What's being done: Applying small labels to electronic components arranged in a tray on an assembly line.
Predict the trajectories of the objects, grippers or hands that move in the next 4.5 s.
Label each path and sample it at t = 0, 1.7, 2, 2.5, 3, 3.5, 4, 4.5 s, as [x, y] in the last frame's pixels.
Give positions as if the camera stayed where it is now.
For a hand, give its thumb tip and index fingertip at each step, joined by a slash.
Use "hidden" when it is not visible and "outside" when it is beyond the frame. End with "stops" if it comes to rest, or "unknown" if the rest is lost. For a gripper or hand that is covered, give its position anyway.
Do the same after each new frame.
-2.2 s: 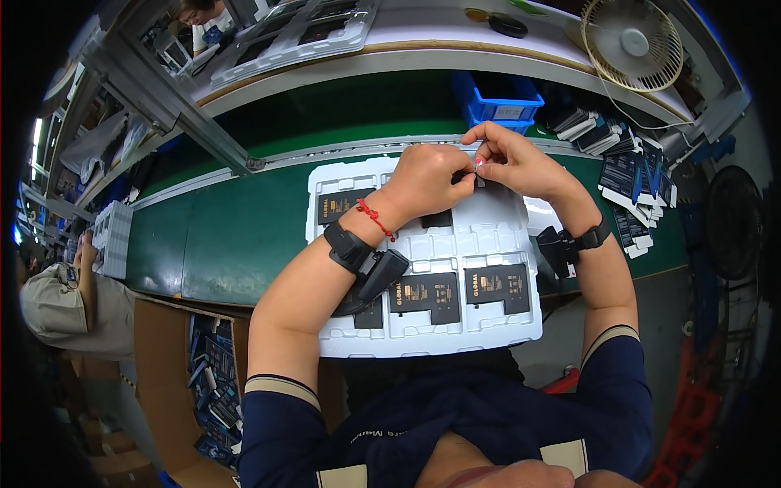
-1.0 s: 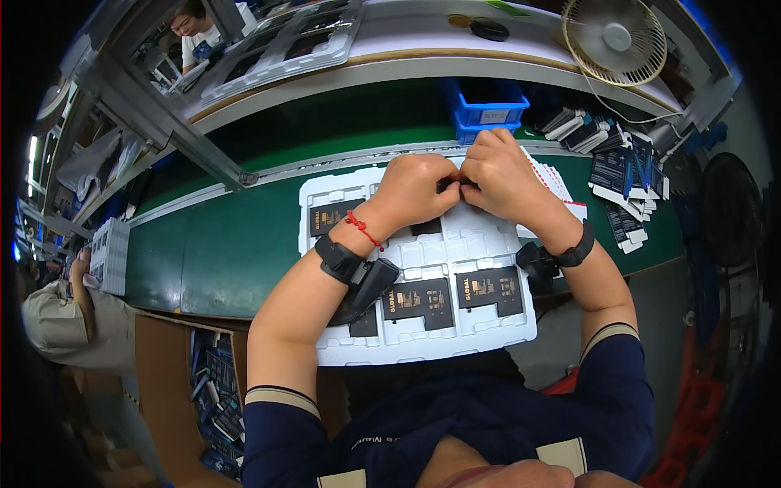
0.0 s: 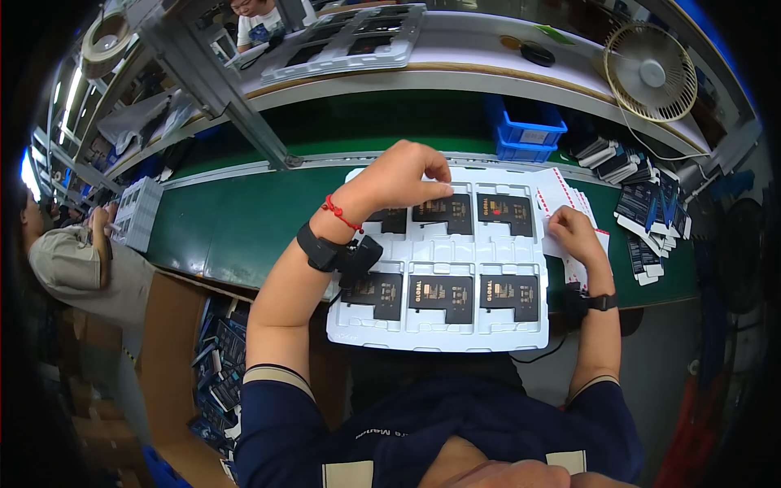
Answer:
black phone battery: [444, 212] [431, 194] [433, 194] [435, 193] [436, 197] [443, 209] stops
black phone battery: [386, 218] [386, 218] [386, 218] [386, 218] [386, 218] [390, 211] [384, 211] [380, 202]
small clear label with red tab: hidden [436, 176] [435, 177] [434, 178] [434, 195] [434, 211] stops
left hand: [451, 190]/[446, 183] [426, 194]/[424, 188] [426, 193]/[423, 188] [426, 193]/[424, 188] [425, 199]/[425, 192] [385, 224]/[393, 199] [371, 223]/[377, 206] [371, 207]/[365, 202]
right hand: [554, 227]/[557, 226] [439, 178]/[424, 142] [438, 181]/[421, 141] [443, 178]/[436, 160] [443, 197]/[446, 184] [557, 209]/[558, 202] [556, 220]/[559, 219] [500, 159]/[505, 158]

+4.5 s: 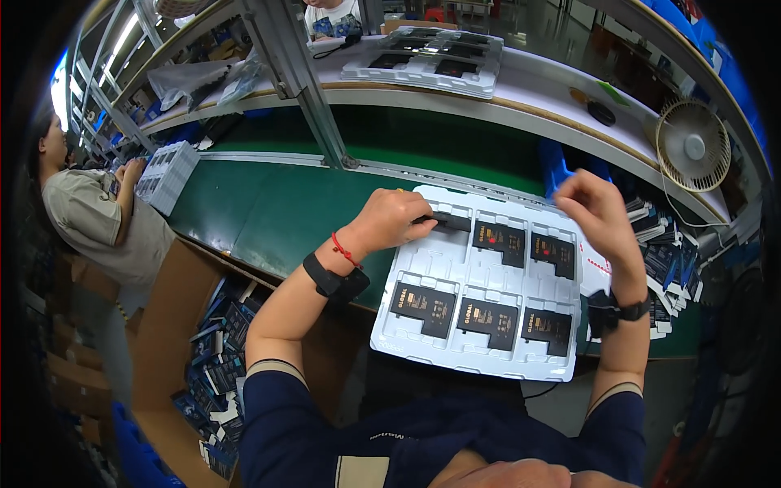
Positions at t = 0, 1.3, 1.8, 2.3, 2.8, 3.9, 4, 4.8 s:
black phone battery: [444, 221] [432, 209] [434, 213] [436, 217] [444, 229] [438, 227] stops
small clear label with red tab: [553, 200] [427, 196] hidden hidden hidden [429, 227] stops
left hand: [428, 224]/[424, 218] [423, 207]/[426, 203] [426, 213]/[426, 208] [430, 228]/[430, 214] [429, 238]/[431, 210] [391, 236]/[408, 214] [392, 239]/[409, 216] [436, 235]/[453, 224]
right hand: [559, 204]/[564, 203] [436, 196]/[440, 190] [438, 206]/[442, 206] [439, 224]/[443, 205] [570, 241]/[574, 217] [604, 265]/[607, 257] [591, 264]/[592, 255] [577, 273]/[580, 262]

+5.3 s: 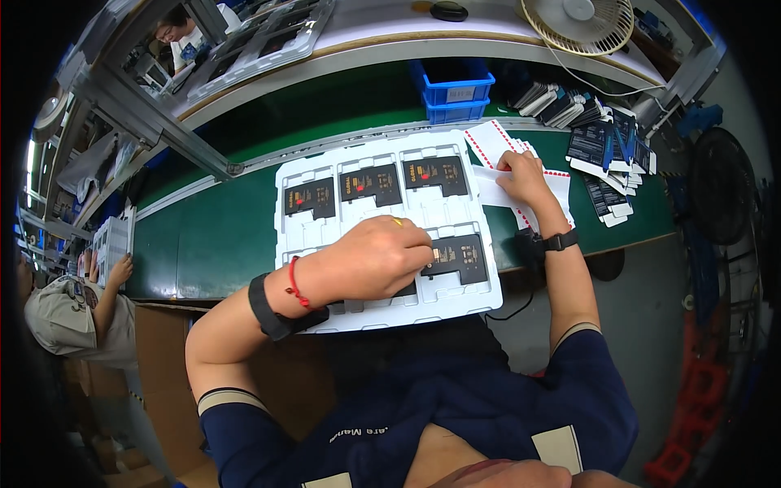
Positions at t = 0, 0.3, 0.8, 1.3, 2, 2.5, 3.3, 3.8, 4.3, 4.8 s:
black phone battery: [454, 257] [457, 258] [461, 258] [460, 243] [448, 238] [444, 242] [463, 255] [451, 255] stops
small clear label with red tab: hidden hidden [501, 186] [451, 220] [442, 226] [437, 229] hidden hidden hidden hidden
left hand: [413, 264]/[423, 257] [434, 280]/[443, 261] [443, 270]/[439, 263] [432, 255]/[427, 253] [433, 248]/[429, 246] [433, 247]/[430, 244] [437, 292]/[454, 264] [443, 295]/[456, 267] [451, 289]/[458, 267] [453, 290]/[459, 269]
right hand: [502, 179]/[501, 170] [503, 179]/[502, 173] [508, 192]/[509, 190] [459, 229]/[451, 210] [447, 235]/[425, 208] [451, 237]/[449, 227] [514, 174]/[515, 164] [514, 185]/[518, 184] [536, 192]/[536, 193] [536, 198]/[536, 200]

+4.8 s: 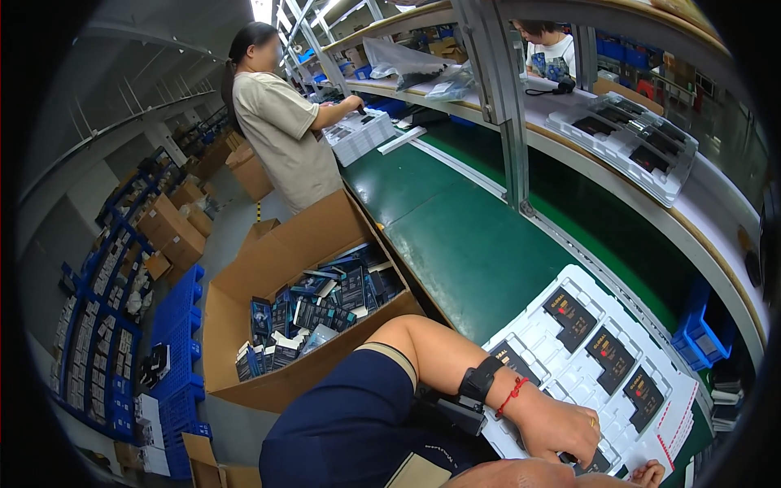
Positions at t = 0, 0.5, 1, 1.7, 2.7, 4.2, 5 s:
black phone battery: [539, 445] [539, 445] [539, 445] [539, 445] [539, 445] [555, 401] [552, 406]
small clear label with red tab: hidden hidden hidden hidden [659, 484] [573, 396] [559, 400]
left hand: [554, 476]/[573, 467] [555, 477]/[569, 468] [555, 477]/[568, 469] [548, 472]/[569, 467] [555, 402]/[573, 392] [549, 399]/[555, 396] [546, 398]/[551, 396]
right hand: [650, 465]/[648, 467] [646, 467]/[646, 469] [646, 468]/[645, 469] [646, 469]/[646, 467] [668, 487]/[667, 485] [568, 403]/[579, 384] [560, 414]/[565, 415]

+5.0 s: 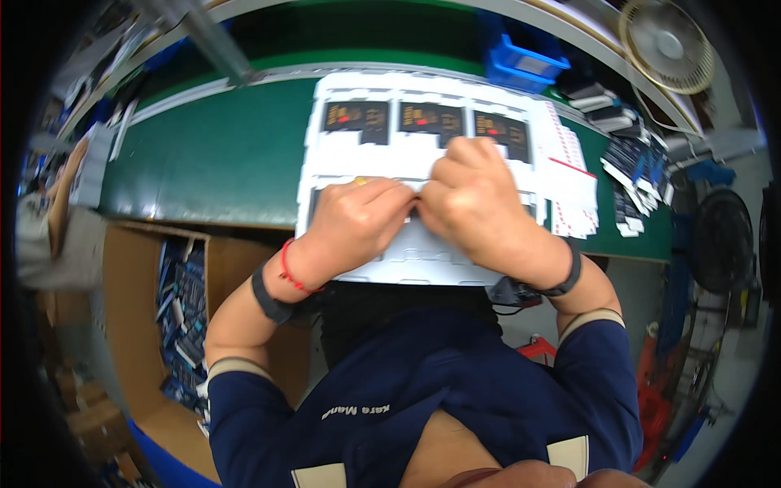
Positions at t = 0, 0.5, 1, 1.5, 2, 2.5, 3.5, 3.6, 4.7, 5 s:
black phone battery: [417, 205] [436, 221] [431, 220] [431, 220] [431, 220] [431, 220] hidden hidden [431, 217] [432, 216]
black phone battery: [320, 207] [320, 207] [320, 207] [362, 216] [346, 188] [341, 188] [335, 195] [334, 195] [354, 211] [352, 208]
small clear label with red tab: [417, 195] [418, 208] [419, 220] [419, 220] [419, 220] [419, 220] hidden hidden [420, 218] [420, 217]
small clear label with red tab: hidden hidden hidden [568, 161] [371, 154] [345, 174] hidden hidden [341, 212] [339, 209]
left hand: [404, 203]/[407, 198] [410, 246]/[414, 223] [388, 224]/[384, 209] [338, 229]/[342, 212] [333, 195]/[327, 192] [328, 192]/[326, 188] [328, 194]/[328, 188] [328, 197]/[328, 190] [314, 187]/[317, 173] [296, 177]/[306, 168]
right hand: [432, 205]/[438, 201] [537, 152]/[545, 141] [552, 167]/[552, 163] [573, 159]/[579, 159] [377, 160]/[375, 148] [347, 183]/[335, 158] [348, 200]/[350, 197] [349, 202]/[350, 198] [530, 217]/[535, 191] [534, 215]/[535, 190]

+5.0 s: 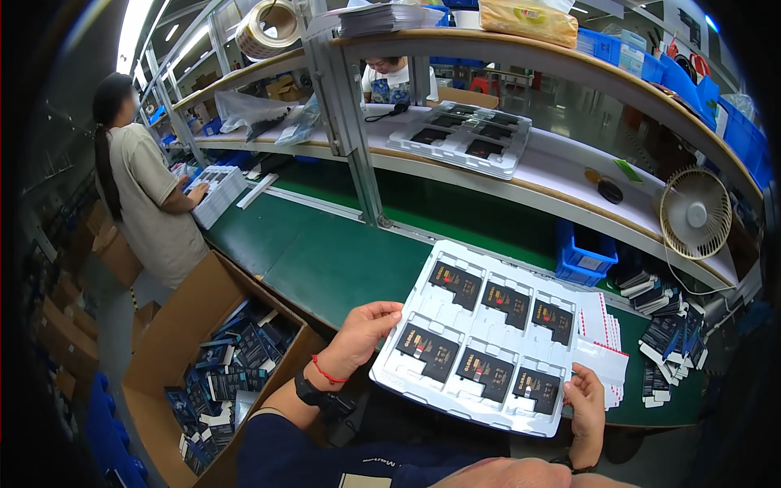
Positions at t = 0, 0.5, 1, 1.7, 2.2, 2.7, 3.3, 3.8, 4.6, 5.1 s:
white plastic battery tray: [495, 337] [503, 329] [511, 246] [458, 128] [462, 131] [469, 129] [467, 123] [473, 126] [474, 126] [472, 133]
black phone battery: [553, 321] [557, 318] [576, 226] [505, 122] [507, 121] [509, 116] hidden hidden hidden hidden
black phone battery: [505, 303] [511, 297] [510, 208] [480, 116] [481, 115] [485, 110] hidden hidden hidden hidden
black phone battery: [455, 283] [458, 275] [437, 193] [456, 109] [458, 108] [462, 106] hidden hidden hidden hidden
black phone battery: [537, 388] [548, 386] [598, 305] [465, 147] [477, 147] hidden hidden hidden hidden hidden
black phone battery: [484, 372] [494, 368] [518, 294] [438, 136] hidden hidden hidden hidden hidden hidden
black phone battery: [428, 350] [434, 347] [423, 283] [409, 128] [417, 134] [429, 132] hidden hidden hidden hidden
small clear label with red tab: [547, 317] [551, 315] [565, 223] hidden hidden hidden hidden hidden hidden hidden
small clear label with red tab: [498, 300] [503, 294] [499, 205] hidden hidden hidden hidden hidden hidden hidden
small clear label with red tab: [447, 279] [449, 270] [426, 188] hidden hidden hidden hidden hidden hidden hidden
small clear label with red tab: [528, 388] [541, 385] [589, 303] hidden hidden hidden hidden hidden hidden hidden
small clear label with red tab: [476, 371] [487, 365] [507, 291] hidden hidden hidden hidden hidden hidden hidden
small clear label with red tab: [419, 348] [424, 343] [410, 281] hidden hidden hidden hidden hidden hidden hidden
left hand: [398, 313]/[406, 310] [427, 322]/[446, 313] [406, 247]/[430, 241] [434, 128]/[441, 144] [474, 168]/[465, 150] [497, 179]/[491, 156] [500, 151]/[489, 143] [497, 164]/[488, 153] [494, 158]/[487, 147] [492, 171]/[494, 159]
right hand: [565, 385]/[572, 367] [583, 374]/[576, 362] [554, 369]/[567, 350] [524, 380]/[548, 357] [527, 382]/[550, 358] stops

